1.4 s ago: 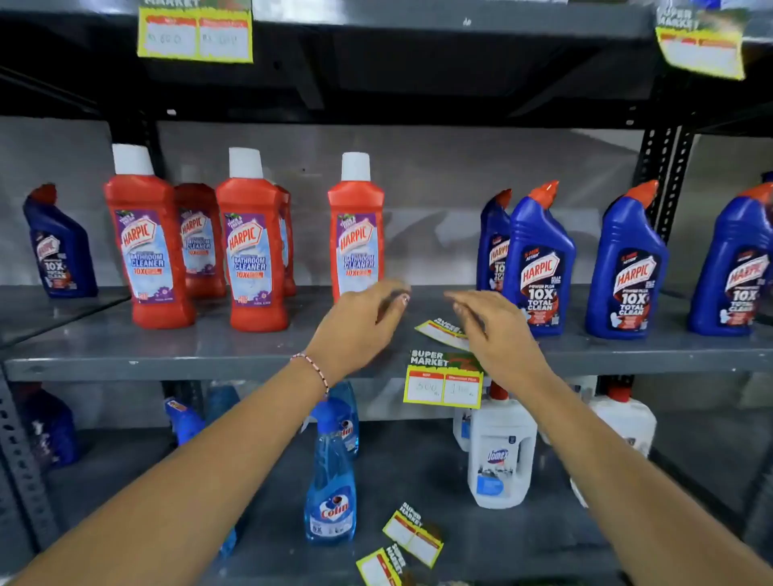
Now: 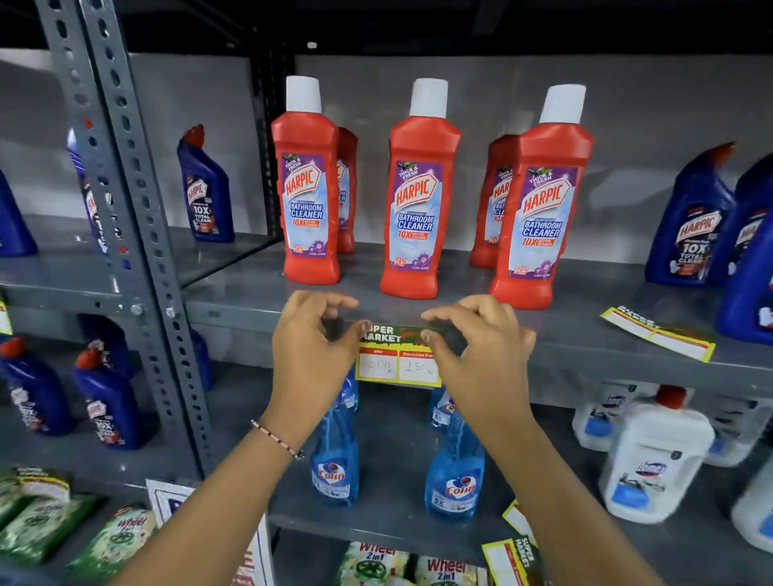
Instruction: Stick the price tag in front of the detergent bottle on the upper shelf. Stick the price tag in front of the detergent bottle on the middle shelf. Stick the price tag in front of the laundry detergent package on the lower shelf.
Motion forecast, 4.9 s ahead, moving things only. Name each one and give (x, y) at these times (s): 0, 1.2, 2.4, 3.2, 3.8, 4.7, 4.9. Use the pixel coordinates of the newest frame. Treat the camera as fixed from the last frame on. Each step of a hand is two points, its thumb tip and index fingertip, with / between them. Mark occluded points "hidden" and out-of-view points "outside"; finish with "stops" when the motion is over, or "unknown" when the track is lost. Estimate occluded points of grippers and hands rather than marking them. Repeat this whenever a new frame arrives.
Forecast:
yellow supermarket price tag: (658, 332) (745, 339) outside outside stops
yellow supermarket price tag: (519, 520) (519, 520) (519, 520) (519, 520) (544, 533) outside outside
left hand: (359, 325)/(359, 308) (713, 344)/(718, 298) outside outside (544, 503)/(525, 482) (648, 574)/(644, 571) outside
right hand: (434, 334)/(425, 317) (762, 360)/outside outside outside (579, 543)/(577, 524) outside/(686, 575) outside

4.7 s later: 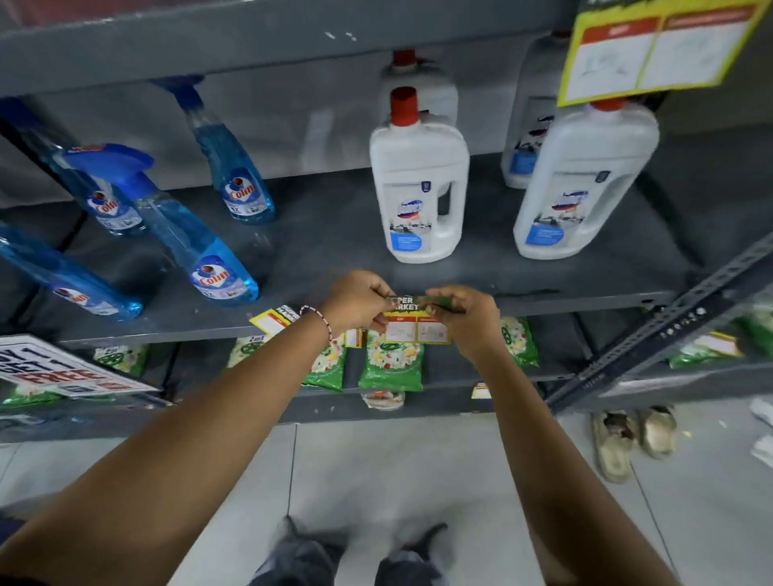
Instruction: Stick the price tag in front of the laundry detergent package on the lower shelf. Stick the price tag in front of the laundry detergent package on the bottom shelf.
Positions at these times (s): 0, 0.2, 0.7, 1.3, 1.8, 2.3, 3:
yellow supermarket price tag: (417, 320) (463, 334) (478, 330) (494, 323) (477, 325) stops
yellow supermarket price tag: (275, 320) (275, 320) (275, 320) (275, 320) (294, 327) (158, 364) (141, 360)
left hand: (394, 305)/(392, 304) (443, 319)/(439, 323) (460, 321)/(456, 329) (366, 310)/(363, 303) (284, 324)/(283, 316) (155, 354)/(155, 356) (130, 339)/(129, 351)
right hand: (429, 313)/(425, 298) (471, 323)/(472, 310) (489, 317)/(492, 311) (467, 313)/(469, 306) (312, 341)/(314, 319) (176, 350)/(181, 346) (171, 340)/(181, 342)

